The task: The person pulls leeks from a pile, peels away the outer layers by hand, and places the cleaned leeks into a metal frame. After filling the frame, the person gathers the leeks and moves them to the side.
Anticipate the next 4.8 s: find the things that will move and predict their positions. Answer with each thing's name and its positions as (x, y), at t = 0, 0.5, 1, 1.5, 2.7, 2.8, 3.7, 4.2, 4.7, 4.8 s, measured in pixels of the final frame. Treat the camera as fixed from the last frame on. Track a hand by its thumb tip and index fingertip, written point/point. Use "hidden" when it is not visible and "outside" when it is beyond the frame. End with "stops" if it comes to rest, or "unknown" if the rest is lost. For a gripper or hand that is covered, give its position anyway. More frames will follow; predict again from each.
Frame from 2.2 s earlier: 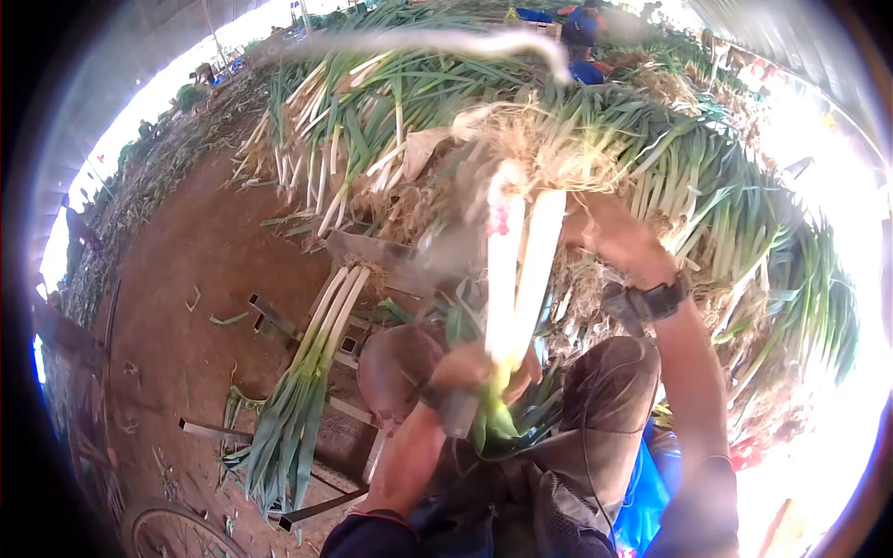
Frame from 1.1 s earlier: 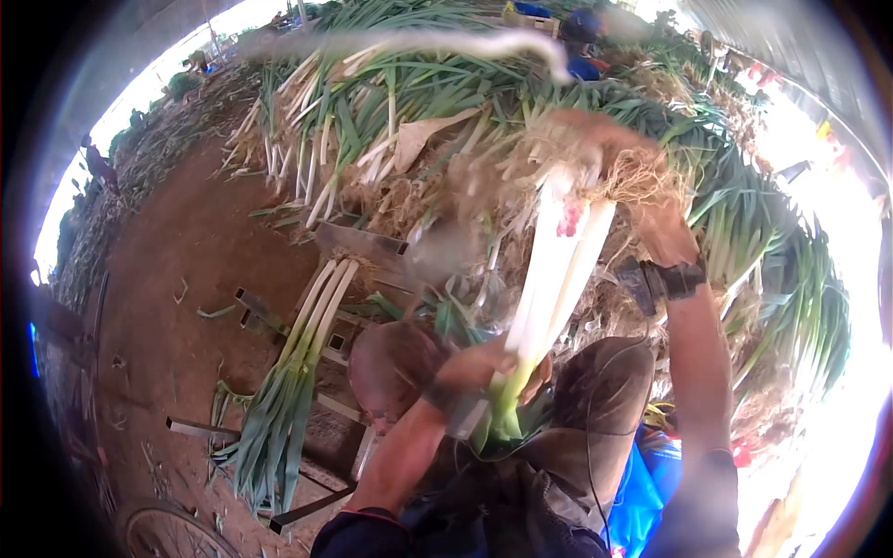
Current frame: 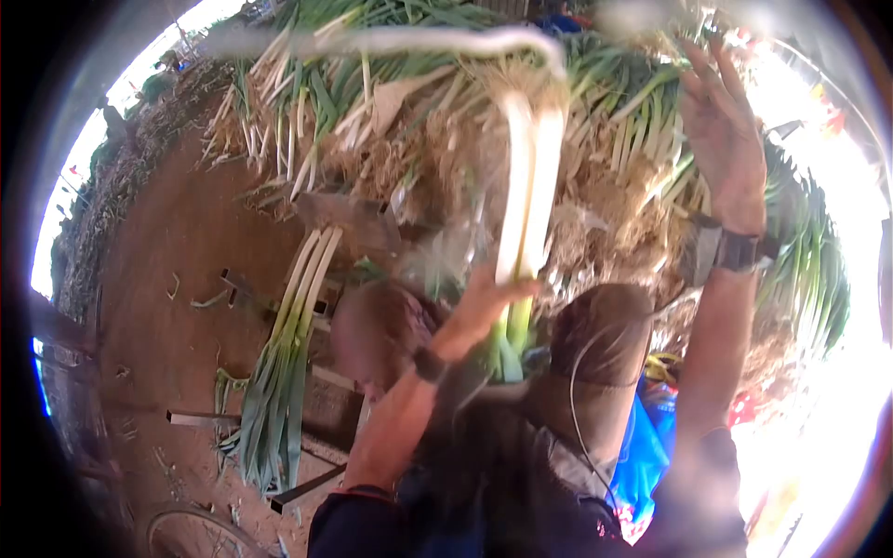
bunch of three leeks: (523, 251) (569, 201) (575, 210) (548, 211) (196, 235) (130, 276) (307, 307) (321, 296) (324, 289) (324, 289)
left hand: (537, 280)/(538, 271) (515, 200)/(532, 179) (562, 241)/(579, 197) (539, 250)/(566, 204) (159, 190)/(120, 140) (98, 243)/(73, 196) (317, 346)/(300, 324) (349, 321)/(329, 297) (338, 349)/(330, 333) (333, 341)/(326, 319)
right hand: (726, 67)/(704, 41) (578, 130)/(562, 112) (657, 172)/(567, 110) (567, 115)/(517, 69) (561, 121)/(542, 93) (541, 141)/(518, 116) (487, 219)/(485, 194) (469, 242)/(461, 215) stops

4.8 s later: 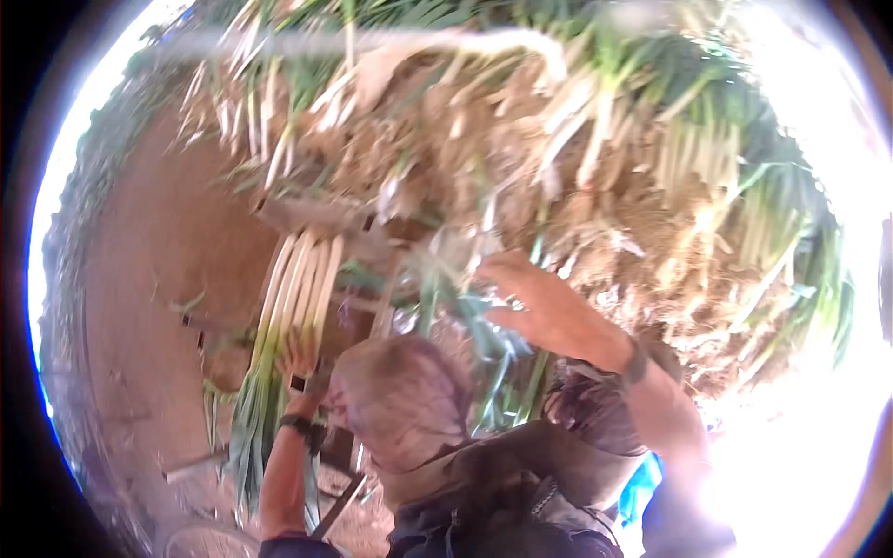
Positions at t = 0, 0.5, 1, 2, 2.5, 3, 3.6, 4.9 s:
left hand: (320, 369)/(310, 344) (274, 405)/(262, 350) (417, 463)/(426, 427) (350, 532)/(358, 507) (517, 421)/(531, 393) (245, 389)/(245, 372) (392, 547)/(399, 520) (534, 211)/(535, 201)
right hand: (492, 313)/(483, 272) (527, 204)/(531, 199) (586, 163)/(602, 161) (677, 114)/(666, 119) (641, 157)/(633, 160) (616, 140)/(622, 131) (577, 177)/(571, 160) (706, 138)/(693, 129)

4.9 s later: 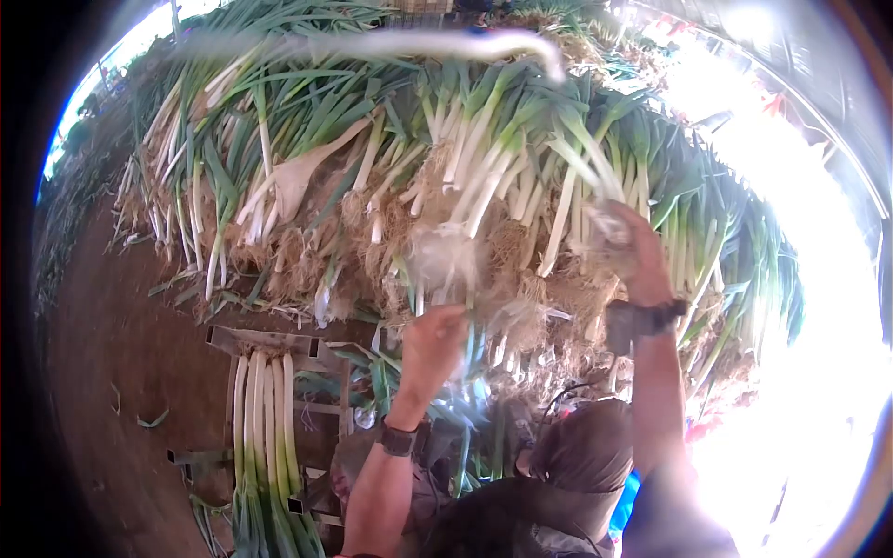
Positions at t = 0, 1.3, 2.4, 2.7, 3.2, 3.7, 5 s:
bunch of three leeks: hidden (559, 187) (550, 221) (498, 257) (427, 374) (399, 463) (426, 440)
left hand: (460, 321)/(459, 308) (537, 249)/(511, 228) (506, 291)/(493, 289) (480, 329)/(454, 306) (449, 431)/(451, 419) (417, 488)/(431, 467) (439, 452)/(452, 432)
right hand: (612, 215)/(598, 208) (569, 251)/(558, 259) (534, 297)/(522, 285) (461, 370)/(481, 333) (454, 380)/(448, 364) (434, 520)/(429, 505) outside

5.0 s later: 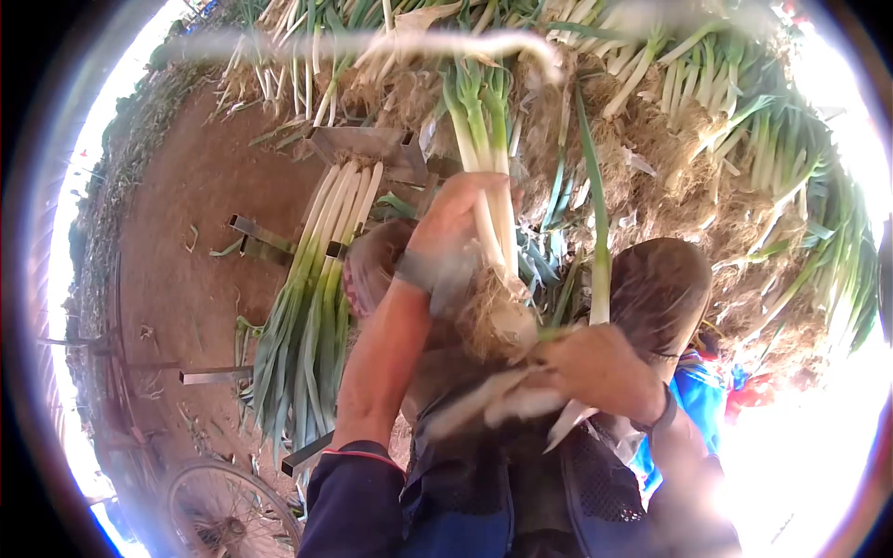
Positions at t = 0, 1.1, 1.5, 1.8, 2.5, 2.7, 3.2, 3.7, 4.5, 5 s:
bunch of three leeks: (487, 174) (525, 163) (497, 170) (475, 179) (483, 190) (467, 218) (423, 283) (429, 297) (582, 117) (586, 136)
left hand: (496, 182)/(515, 184) (544, 147)/(563, 156) (502, 142)/(522, 160) (482, 149)/(502, 155) (502, 197)/(506, 203) (477, 268)/(480, 258) (421, 384)/(421, 346) (425, 357)/(429, 343) (578, 194)/(578, 188) (527, 176)/(542, 123)
right hand: (529, 404)/(527, 383) (551, 288)/(532, 266) (519, 433)/(515, 410) (551, 358)/(555, 310) (577, 319)/(573, 270) (566, 173)/(572, 152) (562, 138)/(570, 145) (467, 266)/(422, 231) (595, 100)/(557, 91) (600, 107)/(548, 60)

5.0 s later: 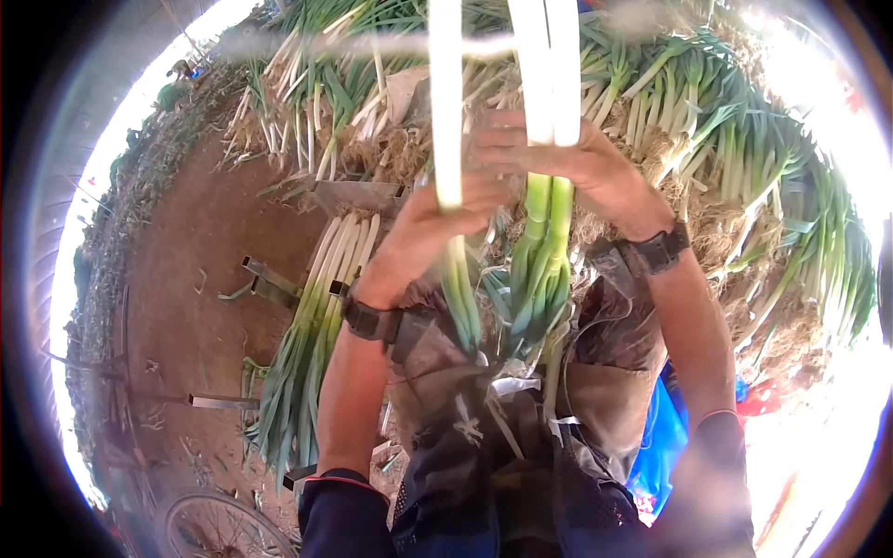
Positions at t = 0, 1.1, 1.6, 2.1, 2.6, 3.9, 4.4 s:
bunch of three leeks: (523, 174) (462, 31) (184, 315) (342, 310) (359, 302) (366, 297) (366, 297)
left hand: (483, 213)/(497, 169) (438, 87)/(382, 6) (171, 341)/(160, 309) (354, 339)/(336, 323) (374, 333)/(348, 319) (372, 353)/(370, 325) (363, 407)/(368, 389)

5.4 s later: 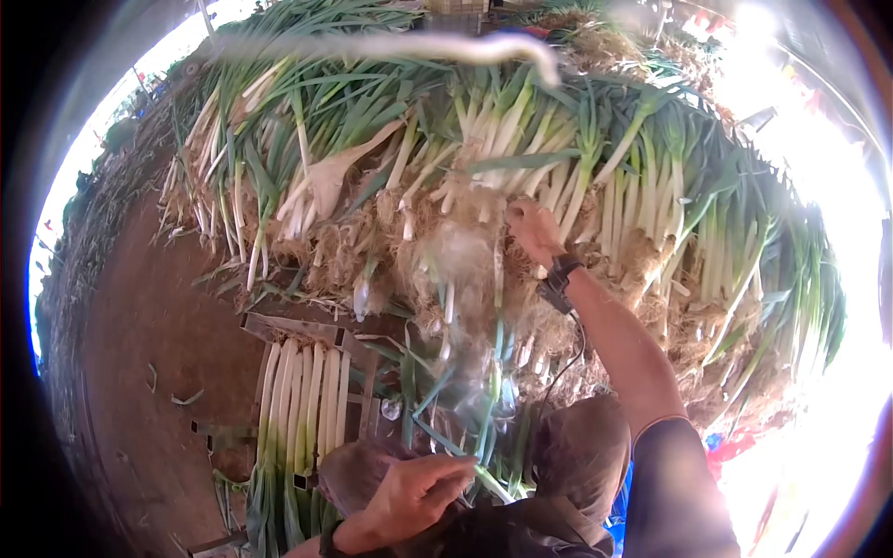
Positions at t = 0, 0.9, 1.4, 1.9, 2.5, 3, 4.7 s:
single leek: (583, 174) (582, 174) (613, 188) (466, 236) (455, 219) (474, 226) (466, 246)
single leek: hidden (679, 167) (679, 167) (679, 167) (679, 173) (601, 220) (509, 262)
left hand: (466, 478)/(472, 459) (448, 430)/(451, 412) (498, 435)/(500, 417) (510, 322)/(507, 322) (489, 323)/(481, 318) (509, 333)/(503, 325) (507, 349)/(499, 335)
right hand: (502, 212)/(504, 207) (583, 272)/(571, 258) (623, 317)/(601, 296) (534, 408)/(525, 395) (665, 227)/(683, 231) (558, 320)/(559, 331) (682, 318)/(662, 313)

